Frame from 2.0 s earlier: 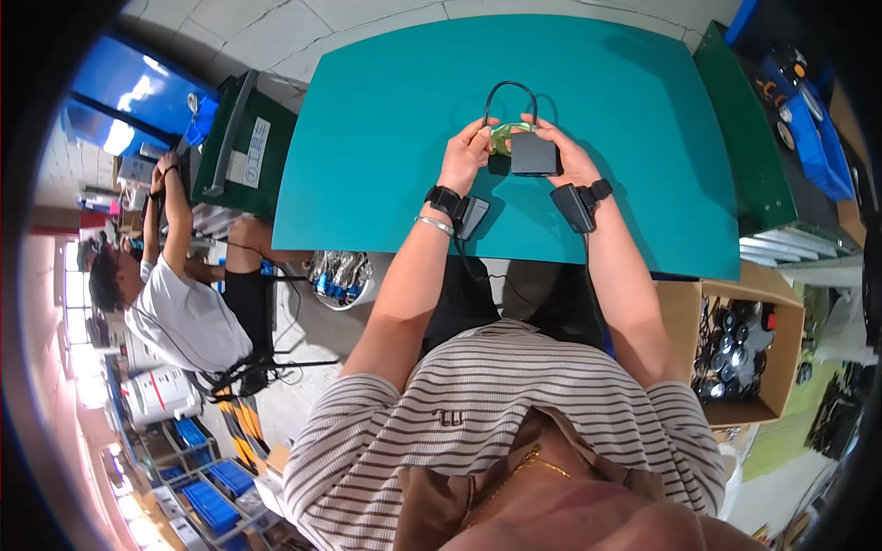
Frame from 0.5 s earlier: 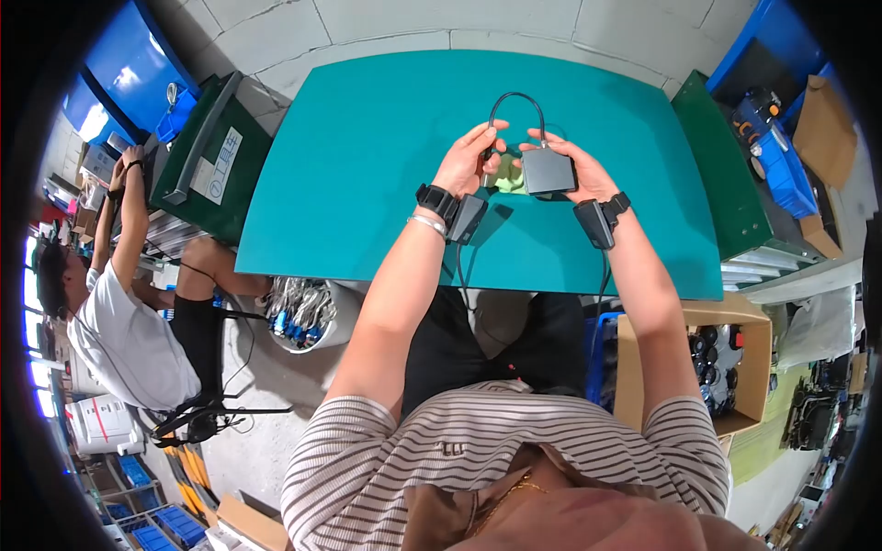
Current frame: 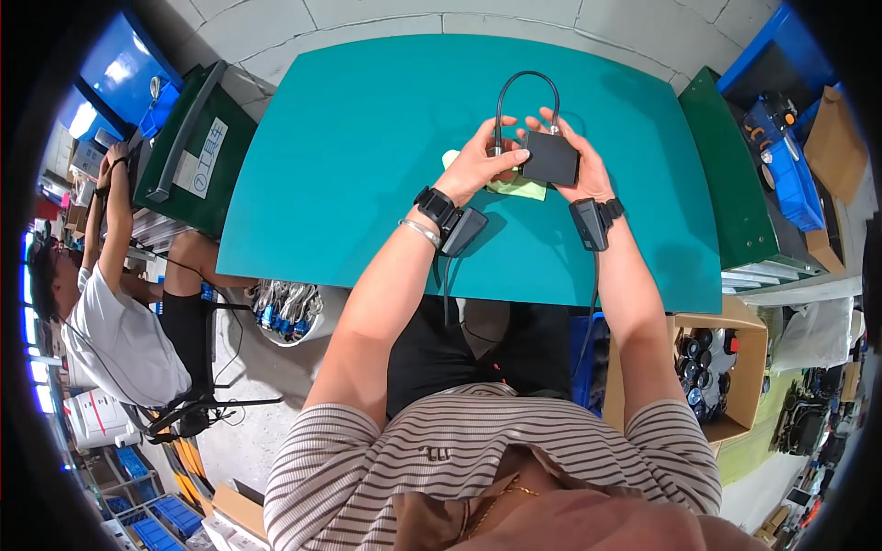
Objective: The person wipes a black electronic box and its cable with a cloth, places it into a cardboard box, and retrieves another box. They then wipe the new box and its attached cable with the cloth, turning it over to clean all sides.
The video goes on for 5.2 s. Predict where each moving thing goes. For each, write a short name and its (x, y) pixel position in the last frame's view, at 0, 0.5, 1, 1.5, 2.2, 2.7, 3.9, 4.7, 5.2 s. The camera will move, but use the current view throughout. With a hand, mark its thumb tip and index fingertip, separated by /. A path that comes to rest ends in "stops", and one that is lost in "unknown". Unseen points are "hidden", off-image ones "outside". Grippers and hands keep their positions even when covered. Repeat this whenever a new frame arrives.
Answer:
black electronic box with cable: (550, 158) (541, 152) (533, 134) (527, 143) (562, 131) stops
left hand: (524, 151)/(515, 126) (520, 151)/(508, 129) (504, 136)/(510, 128) (509, 132)/(519, 136) (500, 132)/(517, 136) (510, 143)/(505, 132) (513, 145)/(504, 126) (488, 129)/(498, 131) (492, 131)/(500, 136)
right hand: (569, 128)/(541, 113) (591, 121)/(536, 114) (565, 132)/(526, 123) (561, 139)/(525, 136) (596, 124)/(551, 113) (597, 123)/(549, 118) stops

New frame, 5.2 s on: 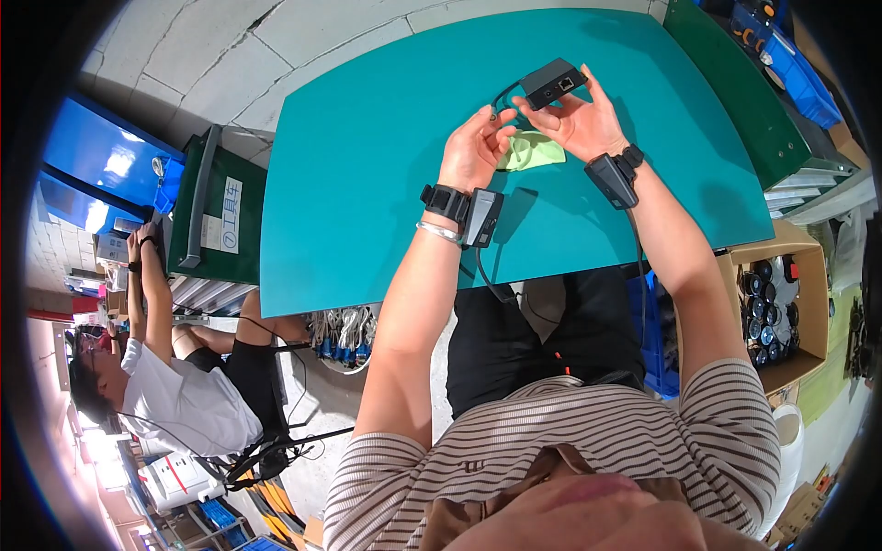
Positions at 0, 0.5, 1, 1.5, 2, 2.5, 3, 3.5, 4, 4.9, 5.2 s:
black electronic box with cable: (553, 83) (552, 83) (552, 83) (550, 86) (546, 105) (547, 120) (549, 127) (556, 136) stops
left hand: (485, 107)/(495, 110) (468, 99)/(495, 106) (482, 107)/(493, 112) (486, 107)/(495, 113) (486, 102)/(490, 91) (462, 97)/(475, 92) (469, 102)/(471, 90) (450, 98)/(468, 101) (459, 99)/(482, 110) (442, 103)/(479, 107) (450, 104)/(475, 99)

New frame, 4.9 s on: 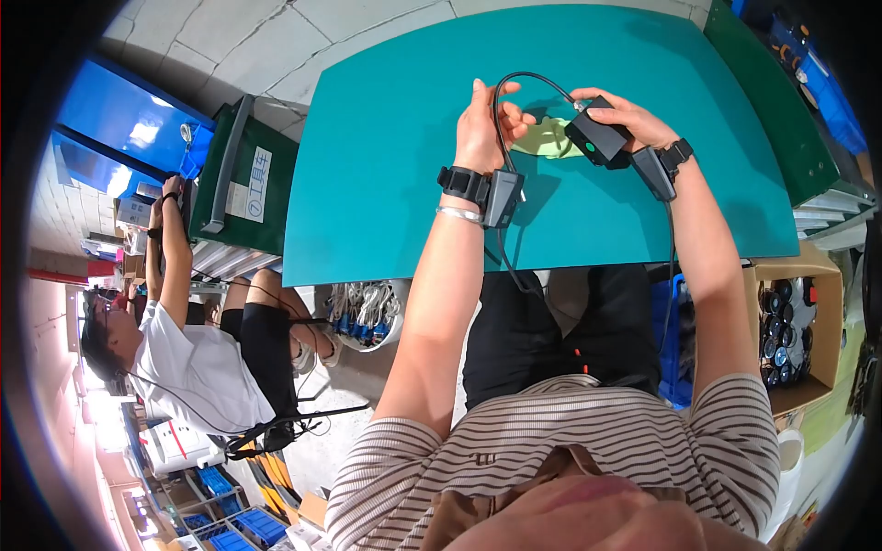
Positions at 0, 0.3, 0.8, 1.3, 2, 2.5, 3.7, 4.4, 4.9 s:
black electronic box with cable: (598, 131) (598, 130) (601, 135) (596, 138) (589, 139) (586, 131) (584, 110) (577, 97) (578, 94)
left hand: (484, 82)/(520, 90) (491, 84)/(517, 82) (491, 85)/(518, 83) (501, 85)/(524, 81) (519, 91)/(513, 76) (520, 88)/(529, 78) (532, 97)/(533, 92) (557, 107)/(531, 84) (547, 101)/(549, 95)
right hand: (591, 110)/(572, 96) (590, 111)/(572, 99) (592, 117)/(575, 102) (587, 118)/(571, 105) (578, 122)/(560, 108) (577, 112)/(563, 107) (591, 85)/(576, 80) (609, 71)/(570, 71) (610, 68)/(566, 73)

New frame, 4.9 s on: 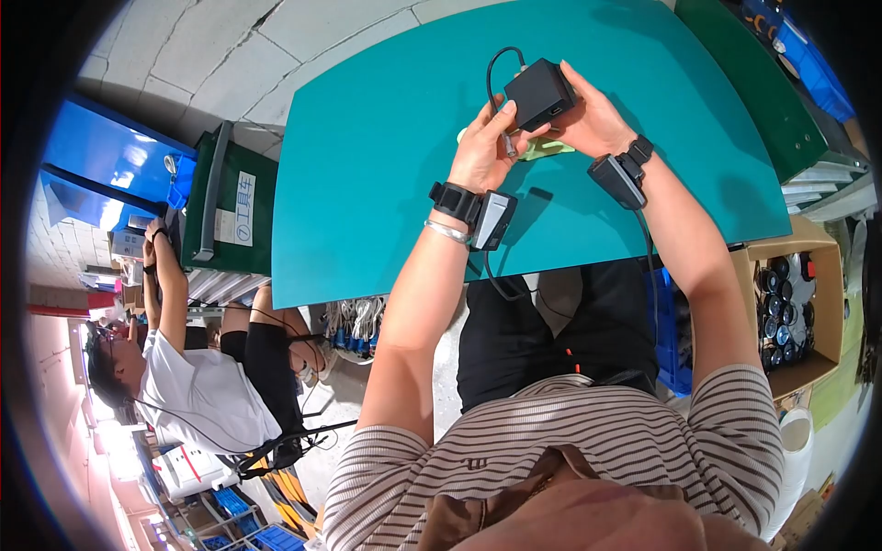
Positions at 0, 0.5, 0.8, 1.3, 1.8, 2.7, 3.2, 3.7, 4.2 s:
black electronic box with cable: (539, 94) (552, 82) (554, 81) (558, 84) (557, 91) (552, 99) stops
left hand: (506, 105)/(510, 98) (504, 106)/(522, 99) (519, 113)/(518, 97) (515, 109)/(508, 90) (501, 105)/(502, 103) (492, 99)/(498, 109) (499, 108)/(495, 112) (474, 96)/(491, 99) (488, 101)/(498, 109)
right hand: (568, 63)/(524, 74) (583, 58)/(536, 67) (584, 57)/(536, 65) (583, 61)/(540, 63) (581, 61)/(536, 67) (572, 63)/(522, 80) (569, 65)/(519, 87) (570, 67)/(524, 87) (568, 68)/(525, 82)

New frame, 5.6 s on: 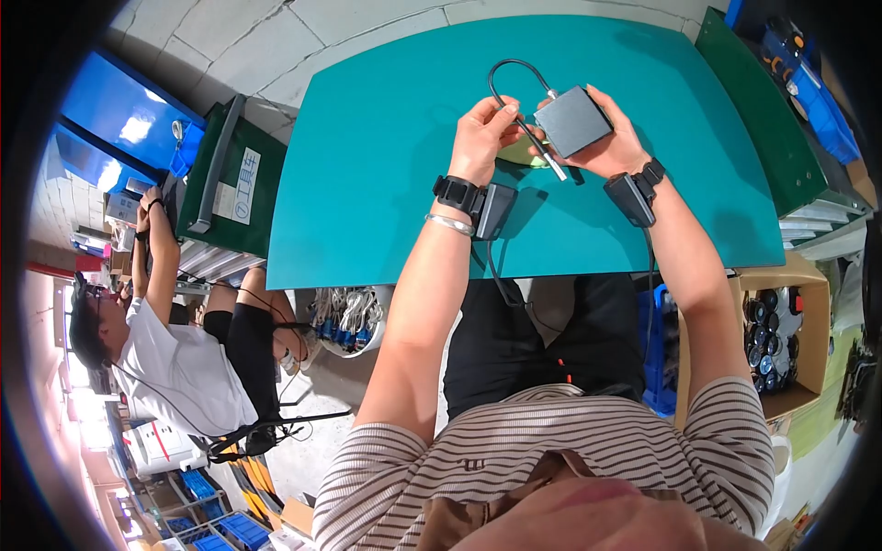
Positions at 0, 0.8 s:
left hand: (513, 107)/(516, 106) (499, 102)/(503, 93)

